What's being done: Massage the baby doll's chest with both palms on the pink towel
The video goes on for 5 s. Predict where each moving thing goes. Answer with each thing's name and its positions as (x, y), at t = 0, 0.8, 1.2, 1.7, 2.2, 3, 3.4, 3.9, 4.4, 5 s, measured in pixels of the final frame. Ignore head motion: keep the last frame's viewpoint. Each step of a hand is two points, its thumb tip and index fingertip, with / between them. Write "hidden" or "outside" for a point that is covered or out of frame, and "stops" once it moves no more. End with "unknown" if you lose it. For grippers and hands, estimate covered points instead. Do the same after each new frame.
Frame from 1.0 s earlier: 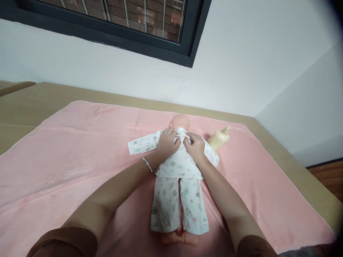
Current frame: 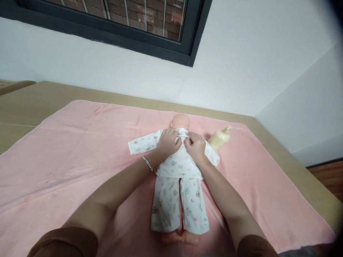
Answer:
left hand: (179, 138)/(179, 137) (177, 137)/(178, 128) (175, 136)/(178, 128) (175, 135)/(177, 127) (176, 134)/(177, 127) (197, 126)/(200, 126) (214, 128)/(220, 131) (215, 128)/(223, 130) (201, 135)/(209, 137) (190, 131)/(203, 133)
right hand: (188, 138)/(185, 134) (185, 137)/(185, 126) (182, 138)/(180, 128) (181, 138)/(180, 127) (178, 141)/(178, 130) (191, 172)/(200, 173) (233, 143)/(232, 136) (228, 136)/(224, 126) (214, 133)/(211, 123) (178, 175)/(189, 141)

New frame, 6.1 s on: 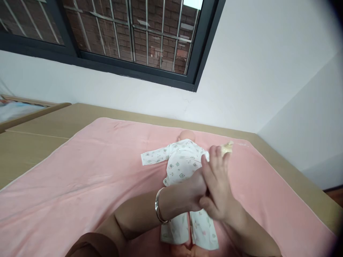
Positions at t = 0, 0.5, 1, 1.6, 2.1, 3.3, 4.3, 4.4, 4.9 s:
left hand: (212, 149)/(223, 148) (182, 129)/(198, 130) (180, 131)/(183, 132) (180, 140)/(183, 139) (181, 140)/(183, 138) (184, 145)/(187, 143) (187, 150)/(189, 146) (186, 150)/(188, 147) (186, 150)/(187, 145)
right hand: (192, 196)/(207, 156) (176, 201)/(186, 163) (188, 151)/(188, 141) (186, 154)/(187, 146) (184, 156)/(186, 146) (188, 149)/(186, 143) (192, 151)/(189, 144) (192, 151)/(190, 146) (192, 152)/(189, 143)

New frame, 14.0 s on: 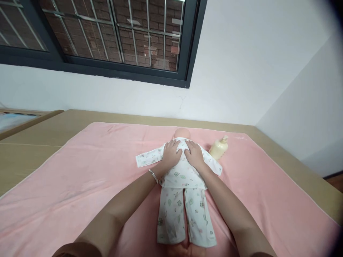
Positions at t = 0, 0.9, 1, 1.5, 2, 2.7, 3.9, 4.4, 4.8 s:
left hand: (179, 149)/(181, 142) (178, 149)/(180, 146) (178, 149)/(181, 145) (180, 148)/(183, 146) (180, 149)/(184, 145) (181, 149)/(182, 150) (180, 148)/(182, 142) stops
right hand: (187, 149)/(185, 141) (187, 150)/(185, 143) (187, 149)/(185, 142) (187, 149)/(185, 145) (187, 149)/(184, 143) (188, 149)/(184, 145) (192, 145)/(193, 137) (185, 148)/(185, 139) (184, 150)/(183, 140)

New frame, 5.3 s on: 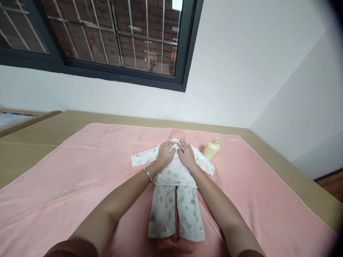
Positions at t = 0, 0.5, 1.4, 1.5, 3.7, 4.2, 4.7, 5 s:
left hand: (174, 148)/(176, 143) (179, 136)/(179, 141) (193, 147)/(200, 149) (188, 146)/(195, 147) unknown
right hand: (178, 149)/(175, 143) (192, 140)/(188, 134) (215, 138)/(212, 133) (215, 138)/(212, 133) (152, 210)/(152, 160) (140, 238)/(136, 182) (167, 158)/(172, 132) (178, 145)/(172, 139)

